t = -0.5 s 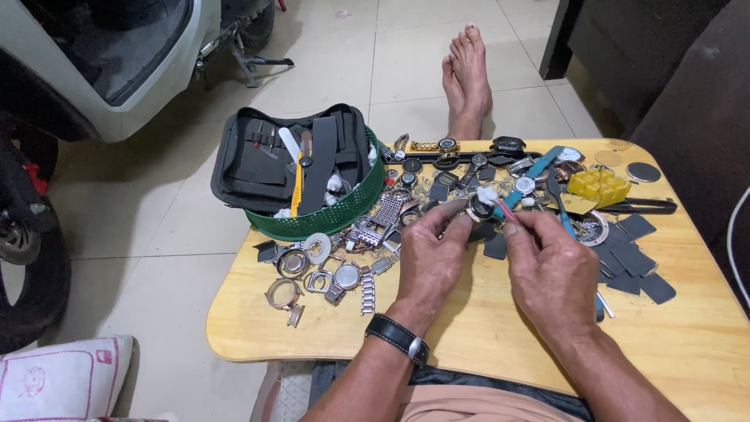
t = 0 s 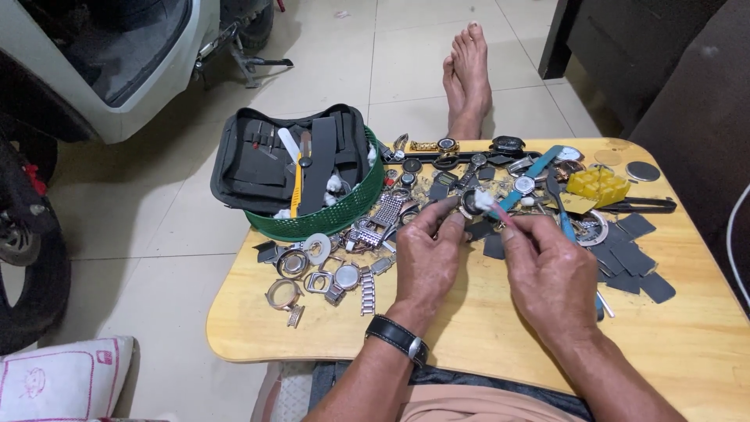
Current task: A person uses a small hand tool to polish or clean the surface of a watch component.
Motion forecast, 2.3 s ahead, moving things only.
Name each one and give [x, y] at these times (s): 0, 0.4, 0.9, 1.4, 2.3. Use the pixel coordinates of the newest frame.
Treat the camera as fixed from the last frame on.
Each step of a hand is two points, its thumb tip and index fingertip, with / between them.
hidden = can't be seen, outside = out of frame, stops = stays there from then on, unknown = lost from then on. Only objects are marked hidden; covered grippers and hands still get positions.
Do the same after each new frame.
pink tweezers with cotton wad: [497, 209] [495, 209] [487, 207] [481, 218] [486, 213]
left hand: [457, 220]/[458, 200] [455, 218]/[457, 202] [460, 222]/[462, 203] [454, 203]/[454, 205] [461, 223]/[461, 203]
right hand: [508, 233]/[504, 223] [510, 234]/[504, 223] [501, 230]/[497, 219] [492, 240]/[490, 227] [500, 231]/[493, 223]

